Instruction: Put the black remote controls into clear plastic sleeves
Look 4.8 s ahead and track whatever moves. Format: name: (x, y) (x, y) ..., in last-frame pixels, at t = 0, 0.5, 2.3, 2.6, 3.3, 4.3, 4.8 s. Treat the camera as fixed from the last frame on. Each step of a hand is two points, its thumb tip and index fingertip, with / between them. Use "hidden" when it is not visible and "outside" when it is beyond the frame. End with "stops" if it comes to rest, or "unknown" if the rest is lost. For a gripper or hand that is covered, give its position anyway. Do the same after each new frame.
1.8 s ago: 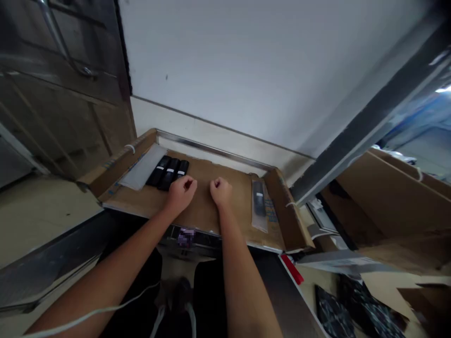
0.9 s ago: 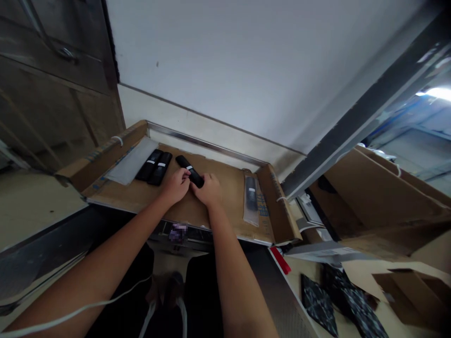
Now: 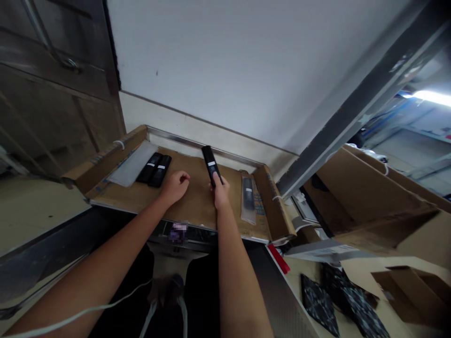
black remote control: (212, 166) (227, 173) (200, 179) (198, 180) (198, 180) (203, 179) (199, 180)
clear plastic sleeve: (133, 164) (133, 164) (174, 152) (174, 151) (173, 151) (177, 154) (178, 155)
left hand: (185, 181)/(189, 179) (178, 187)/(181, 186) (189, 164)/(189, 166) (186, 162)/(186, 163) (188, 164)/(191, 163) (193, 172)/(195, 169) (190, 169)/(192, 170)
right hand: (213, 173)/(210, 179) (209, 180)/(213, 180) (202, 191)/(201, 190) (201, 191)/(200, 191) (199, 189)/(198, 188) (201, 186)/(203, 191) (199, 188)/(200, 191)

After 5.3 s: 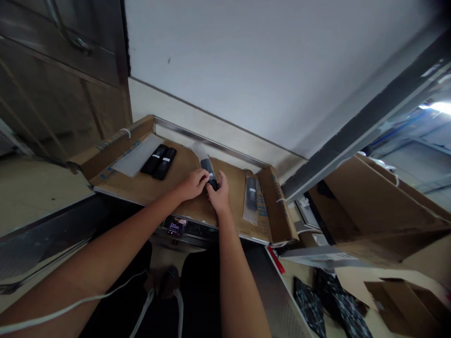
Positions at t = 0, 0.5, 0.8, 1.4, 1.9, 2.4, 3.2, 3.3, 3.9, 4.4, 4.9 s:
black remote control: (210, 175) (201, 175) (202, 178) (203, 179) (202, 179) (215, 174) (210, 171) (209, 171) (207, 169) (204, 167) (203, 165)
clear plastic sleeve: (204, 161) (194, 166) (194, 169) (196, 169) (195, 168) (212, 166) (206, 164) (206, 164) (205, 166) stops
left hand: (207, 178)/(208, 180) (211, 193)/(213, 193) (185, 258)/(194, 251) (163, 243)/(169, 233) (203, 194)/(205, 188) (210, 182)/(211, 180) (203, 178)/(204, 178) (203, 179)/(204, 178) (204, 181)/(203, 181) (205, 184)/(204, 185) (205, 186)/(204, 187)
right hand: (208, 184)/(214, 175) (217, 182)/(217, 186) (215, 182)/(215, 183) (214, 181)/(214, 183) (212, 179)/(211, 182) (221, 178)/(222, 180) (211, 184)/(216, 179) (211, 184)/(217, 177) (208, 183)/(214, 180) (208, 184)/(211, 181) (208, 185)/(207, 184)

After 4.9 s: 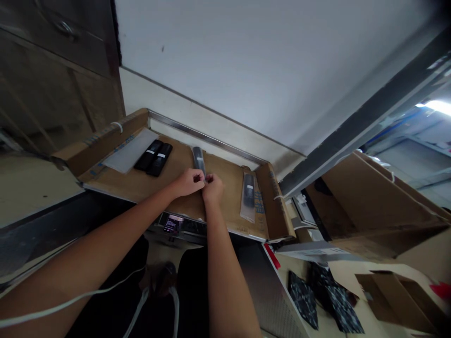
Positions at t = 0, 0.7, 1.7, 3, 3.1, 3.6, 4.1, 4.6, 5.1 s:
black remote control: (199, 161) (200, 165) (199, 163) (246, 184) stops
black remote control: (159, 160) (159, 160) (159, 160) (159, 160) (159, 160) (159, 160) (159, 160) (161, 163) (183, 164)
clear plastic sleeve: (199, 163) (200, 168) (199, 163) (245, 189) stops
clear plastic sleeve: (130, 152) (130, 152) (130, 152) (130, 152) (130, 152) (130, 152) (145, 145) (157, 139) (166, 144)
left hand: (201, 183)/(200, 184) (190, 165)/(191, 165) (191, 166)/(192, 166) (192, 167)/(193, 167) (192, 167)/(193, 167) (184, 171)/(186, 170) unknown
right hand: (204, 182)/(204, 180) (210, 189)/(208, 185) (196, 172)/(203, 168) (212, 178)/(214, 177) (217, 179)/(217, 174) (224, 183)/(224, 179) stops

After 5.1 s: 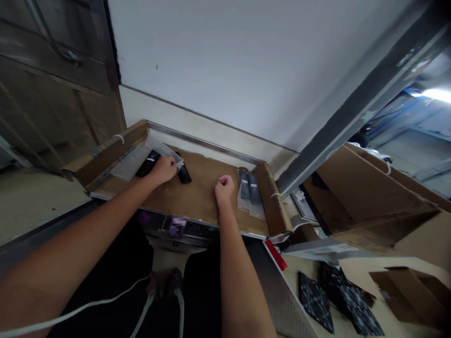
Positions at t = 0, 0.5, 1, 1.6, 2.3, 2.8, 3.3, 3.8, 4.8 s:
black remote control: (182, 169) (187, 168) (192, 165) (207, 182) (208, 182) (207, 183) (203, 181) (202, 176) (199, 181)
clear plastic sleeve: (166, 152) (169, 151) (171, 151) (180, 156) (178, 156) (182, 155) (196, 171) (201, 175) (201, 186)
left hand: (176, 167)/(176, 168) (178, 164)/(178, 165) (175, 161)/(175, 161) (192, 168)/(193, 169) (192, 169)/(193, 170) (196, 171)/(197, 173) (207, 184)/(208, 186) (210, 191)/(211, 194) (186, 183)/(188, 182)
right hand: (220, 184)/(220, 181) (189, 177)/(200, 174) (193, 174)/(196, 175) (219, 186)/(219, 193) (216, 185)/(216, 192) (211, 186)/(209, 192) (210, 194)/(211, 197) (208, 193)/(213, 188) (214, 204)/(212, 204)

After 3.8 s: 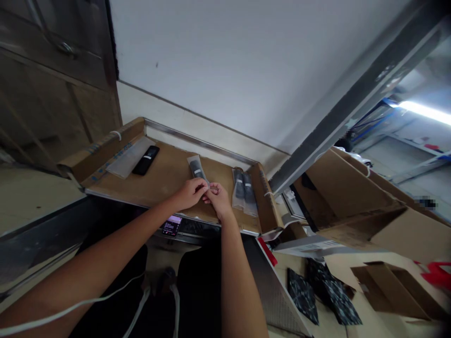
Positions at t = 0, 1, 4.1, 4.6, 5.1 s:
black remote control: (199, 174) (196, 179) (233, 184) stops
clear plastic sleeve: (198, 173) (198, 184) (233, 190) stops
left hand: (206, 188)/(207, 192) (184, 180)/(184, 180) (223, 174)/(225, 173) (227, 168)/(228, 171) (226, 169)/(228, 172)
right hand: (204, 190)/(209, 187) (210, 202)/(208, 202) unknown

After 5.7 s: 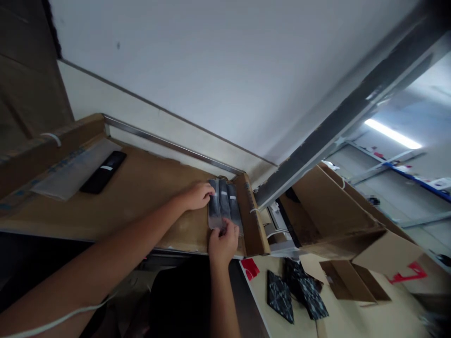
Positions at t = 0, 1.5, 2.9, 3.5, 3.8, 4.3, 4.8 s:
black remote control: (104, 172) (104, 172) (104, 172) (104, 172) (104, 172) (132, 180) (141, 178)
clear plastic sleeve: (78, 170) (78, 170) (78, 170) (82, 161) (90, 155) (104, 168) (112, 168)
left hand: (208, 194)/(215, 195) (205, 202)/(214, 197) (136, 218)/(144, 212) (58, 190)/(69, 190) (92, 168)/(94, 172) (112, 176)/(115, 175) (118, 182)/(120, 181)
right hand: (220, 230)/(222, 220) (231, 212)/(230, 206) (219, 228)/(218, 227) (218, 230)/(217, 227) (218, 230)/(216, 228) (172, 210)/(173, 210) (144, 191)/(154, 184)

